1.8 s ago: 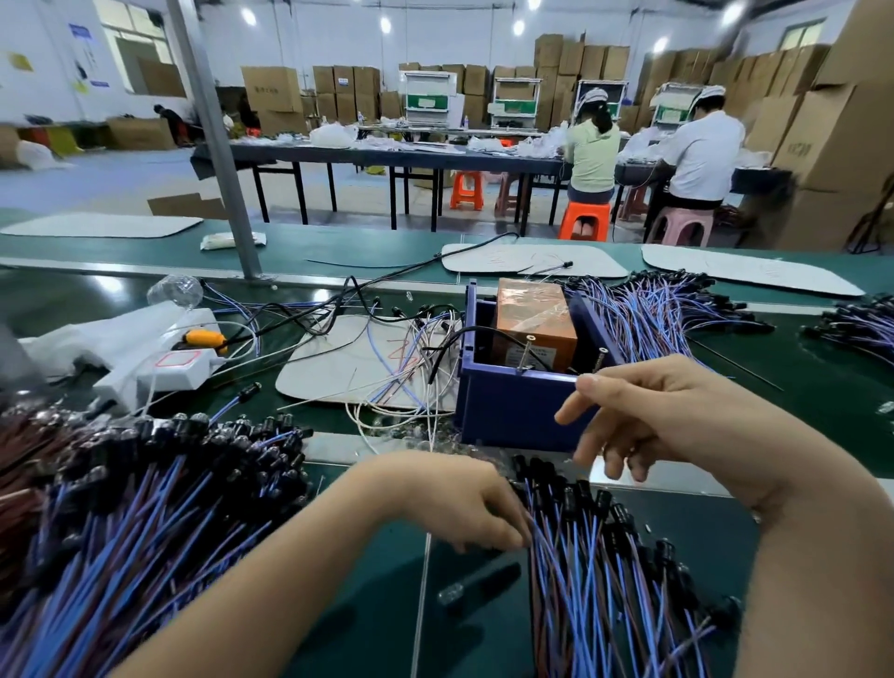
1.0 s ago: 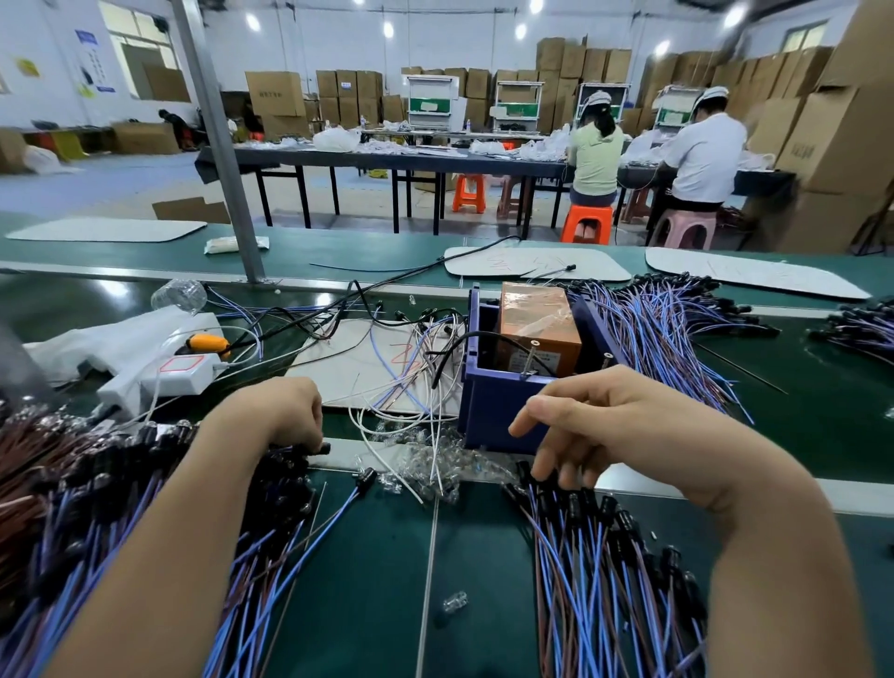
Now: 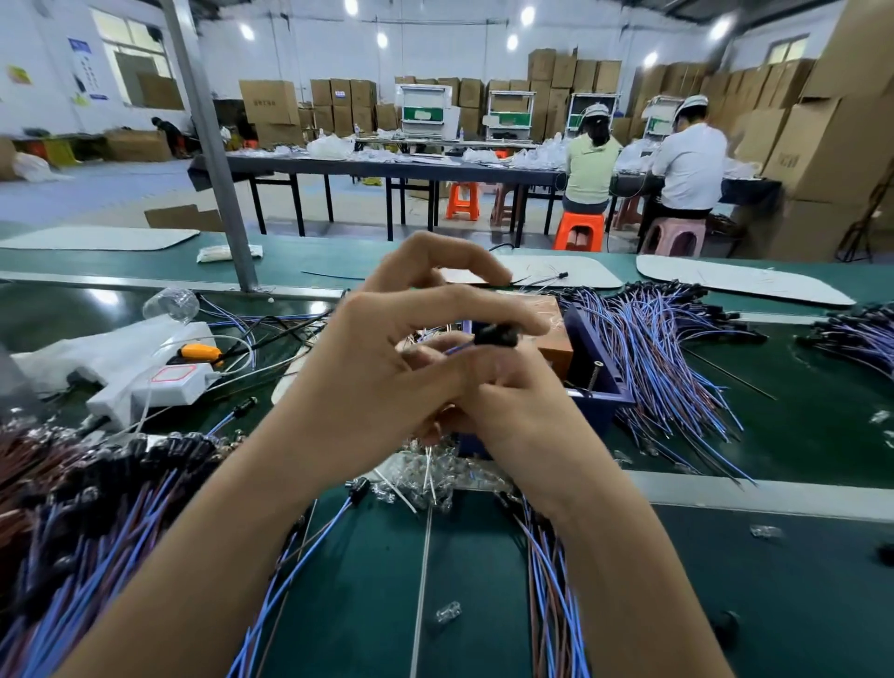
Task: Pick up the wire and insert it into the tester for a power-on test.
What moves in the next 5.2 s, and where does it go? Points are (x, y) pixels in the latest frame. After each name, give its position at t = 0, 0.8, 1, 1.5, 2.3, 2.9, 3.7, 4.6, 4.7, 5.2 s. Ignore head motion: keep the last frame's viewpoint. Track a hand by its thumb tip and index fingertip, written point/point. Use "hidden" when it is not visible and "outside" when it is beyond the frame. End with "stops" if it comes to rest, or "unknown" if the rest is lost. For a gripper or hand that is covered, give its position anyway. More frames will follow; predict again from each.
blue and brown wire with bulb socket: (468, 345) (564, 592) (559, 623) (594, 584) (604, 605) (665, 591) (658, 593) (656, 599) (652, 600) (638, 595)
left hand: (525, 361)/(546, 309) (420, 413)/(428, 428) (465, 439)/(461, 445) (495, 427)/(477, 442) (600, 631)/(566, 611) (561, 521)/(558, 524) (460, 348)/(496, 387) (493, 349)/(540, 353) (490, 350)/(527, 358) (509, 425)/(509, 406)
right hand: (413, 364)/(396, 381) (586, 511)/(598, 530) (557, 480)/(587, 513) (521, 417)/(510, 444) (566, 416)/(551, 446) (572, 432)/(556, 465) (578, 447)/(572, 479) (560, 446)/(560, 486) (561, 451)/(561, 491) (574, 439)/(567, 478)

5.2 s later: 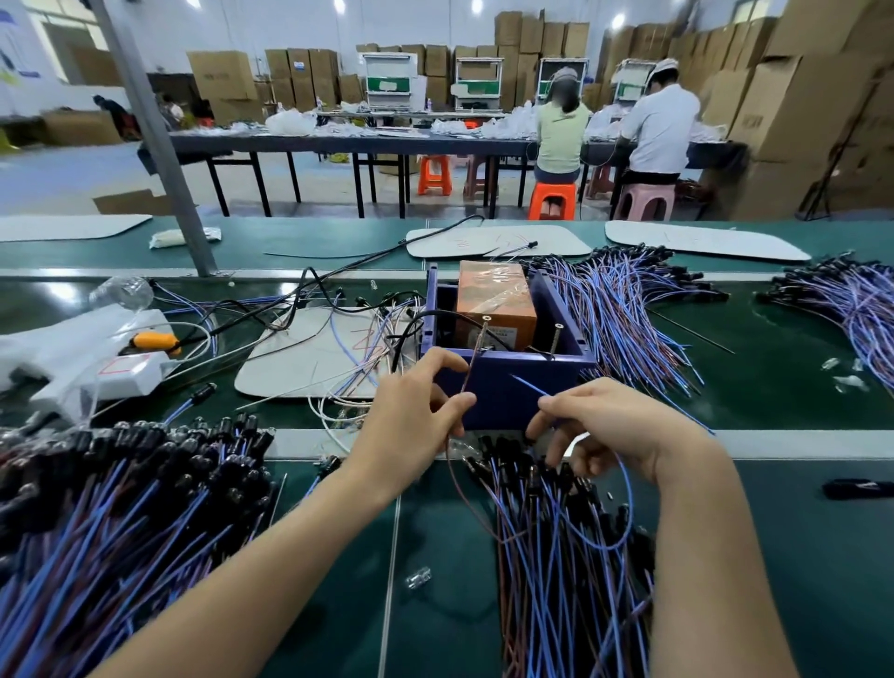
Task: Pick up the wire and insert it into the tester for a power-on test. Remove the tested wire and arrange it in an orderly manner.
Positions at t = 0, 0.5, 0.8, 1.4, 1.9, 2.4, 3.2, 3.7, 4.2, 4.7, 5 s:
blue and brown wire with bulb socket: (594, 544) (600, 534) (603, 533) (600, 533) (609, 537) (334, 636) stops
blue and brown wire with bulb socket: hidden hidden hidden hidden hidden hidden (443, 497) (539, 408) (429, 350) (449, 503) (420, 488)
left hand: (471, 392)/(471, 373) (459, 393)/(469, 381) (459, 397)/(467, 386) (458, 398)/(466, 385) (448, 416)/(473, 427) (324, 428)/(307, 425) (423, 356)/(422, 313) (462, 432)/(471, 431) (393, 267)/(426, 273) (502, 380)/(527, 395) (450, 327)/(473, 317)
right hand: (537, 401)/(531, 440) (565, 372)/(548, 406) (579, 363)/(560, 394) (579, 369)/(561, 399) (559, 364)/(543, 408) (553, 338)/(516, 436) (416, 302)/(353, 367) (509, 254)/(547, 151) (387, 370)/(371, 271) (471, 300)/(469, 341) (468, 337)/(469, 359)

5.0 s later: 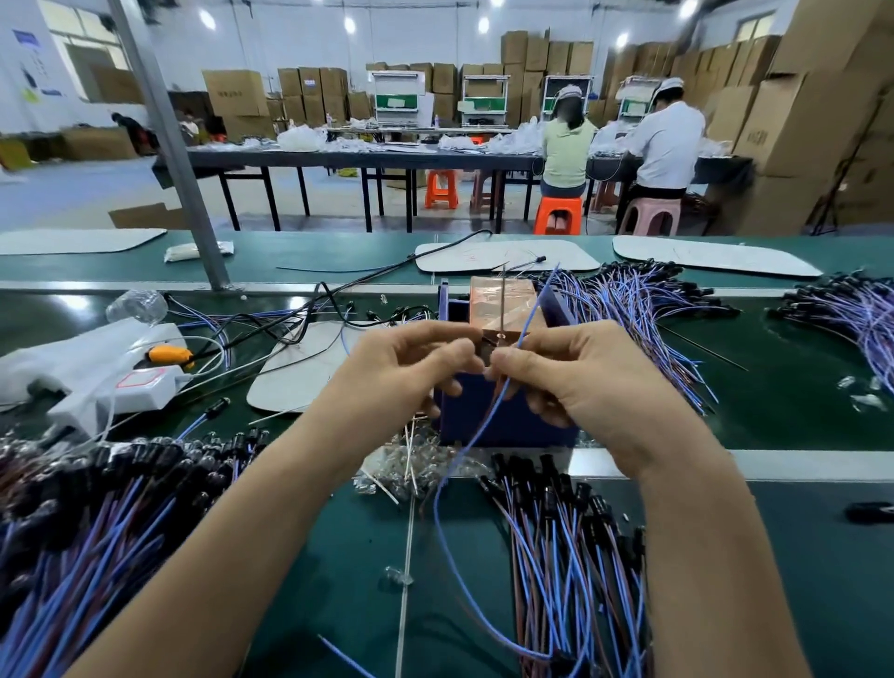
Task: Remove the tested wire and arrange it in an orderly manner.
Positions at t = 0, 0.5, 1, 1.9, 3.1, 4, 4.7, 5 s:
blue and brown wire with bulb socket: (437, 510) (451, 532) (477, 556) (483, 565) outside (555, 658) outside outside
left hand: (468, 347)/(490, 338) (460, 387)/(473, 385) (469, 396)/(480, 396) (450, 391)/(469, 369) (542, 606)/(529, 620) (540, 479)/(533, 480) (314, 479)/(306, 450) (288, 463)/(302, 450)
right hand: (485, 357)/(486, 379) (539, 377)/(516, 375) (587, 390)/(562, 401) (607, 411)/(573, 412) (571, 361)/(509, 383) (577, 367)/(542, 384) (567, 376)/(544, 390) (570, 377)/(544, 391)

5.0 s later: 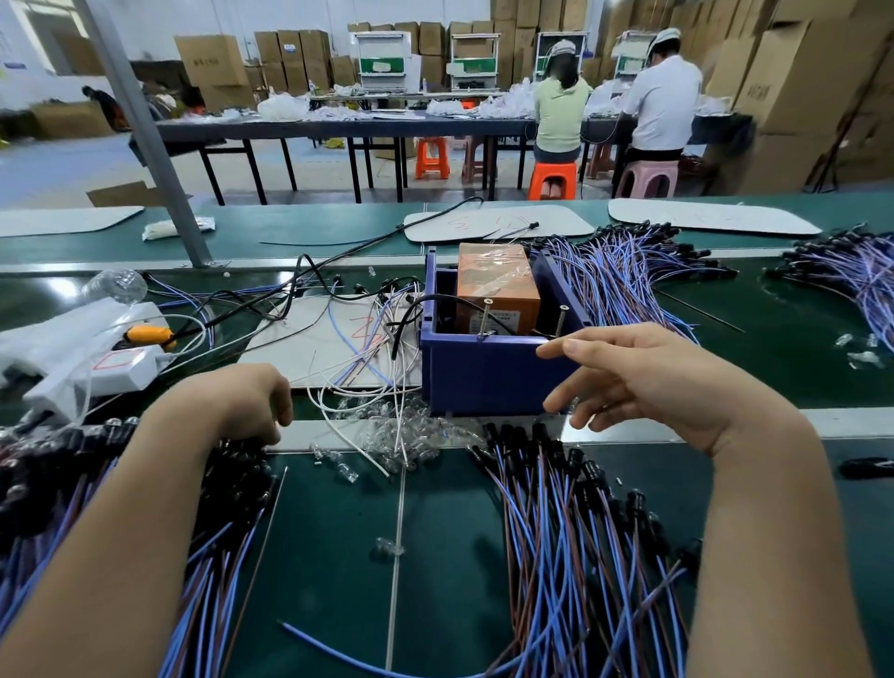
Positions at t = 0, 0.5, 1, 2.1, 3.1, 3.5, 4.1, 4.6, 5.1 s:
blue and brown wire with bulb socket: hidden hidden (363, 336) (430, 344) (461, 335) (517, 385) (626, 436) (634, 448) (636, 453)
left hand: (274, 439)/(288, 426) (287, 397)/(308, 373) (409, 261)/(428, 203) (439, 335)/(441, 326) (464, 335)/(473, 350) (433, 312)/(442, 328) (441, 345)/(434, 346) (449, 370)/(456, 355) (454, 379)/(469, 375)
right hand: (560, 340)/(533, 356) (466, 373)/(447, 393) (346, 303)/(295, 387) (449, 342)/(427, 302) (464, 340)/(456, 327) (511, 336)/(491, 320) (597, 371)/(580, 354) (587, 373)/(570, 363) (587, 373)/(571, 362)

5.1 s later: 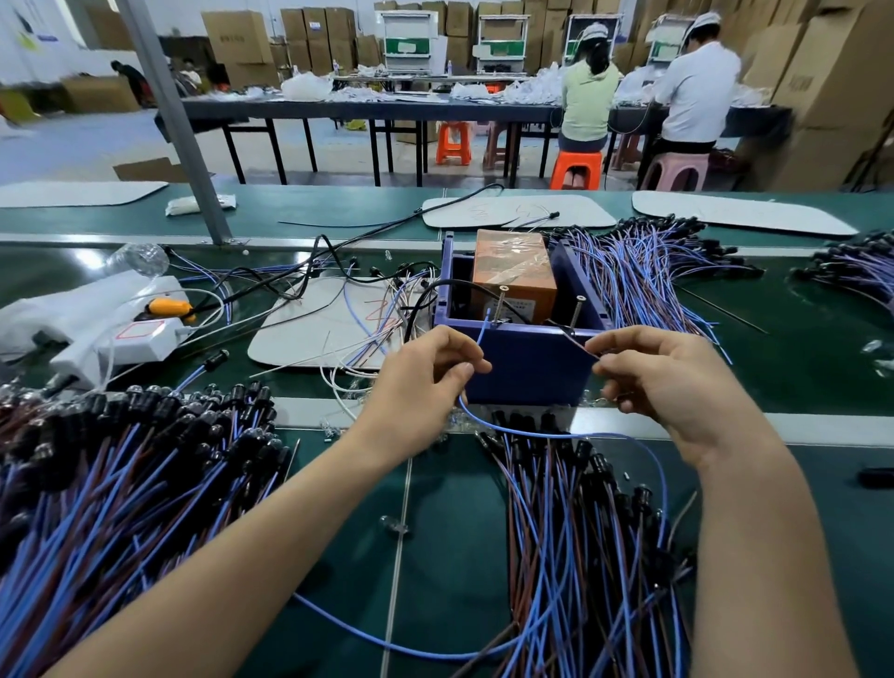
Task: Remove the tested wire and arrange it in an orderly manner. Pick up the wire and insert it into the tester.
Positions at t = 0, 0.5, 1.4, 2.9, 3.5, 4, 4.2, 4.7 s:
blue and brown wire with bulb socket: (645, 449) (648, 447) (651, 448) (655, 460) (584, 444) stops
left hand: (466, 366)/(480, 362) (470, 372)/(481, 364) (480, 384)/(492, 370) (488, 327)/(486, 341) (495, 324)/(510, 340) stops
right hand: (600, 366)/(584, 354) (614, 363)/(598, 351) (615, 367)/(600, 356) (607, 335)/(604, 340) (573, 338)/(572, 341) stops

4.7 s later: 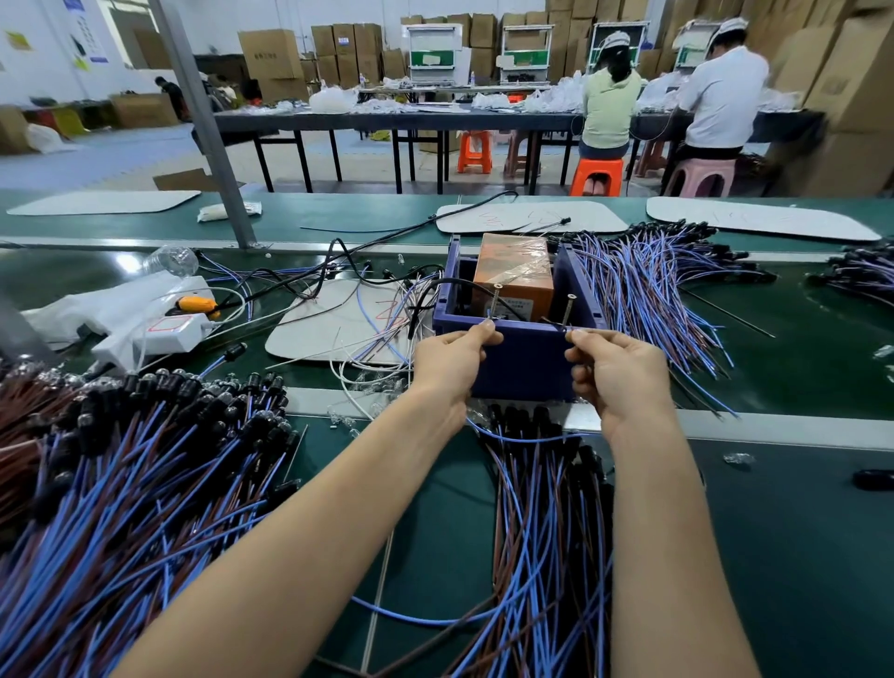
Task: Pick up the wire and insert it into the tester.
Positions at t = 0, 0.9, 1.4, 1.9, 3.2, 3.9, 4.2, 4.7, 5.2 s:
blue and brown wire with bulb socket: (576, 435) (615, 447) (620, 460) (624, 465) (624, 467) (624, 471) (617, 475) (609, 473) (611, 482)
left hand: (492, 321)/(504, 336) (495, 321)/(503, 341) (492, 322)/(500, 344) (493, 322)/(500, 340) (495, 323)/(502, 346) (492, 338)/(496, 345) (483, 335)/(491, 346) (522, 332)/(536, 345) (490, 334)/(496, 350)
right hand: (569, 334)/(567, 335) (608, 352)/(606, 339) (577, 331)/(573, 322) (592, 327)/(586, 321) (586, 325)/(579, 324) (590, 320)/(589, 322) (589, 323)/(588, 322) (524, 313)/(527, 325) (585, 279)/(593, 302)

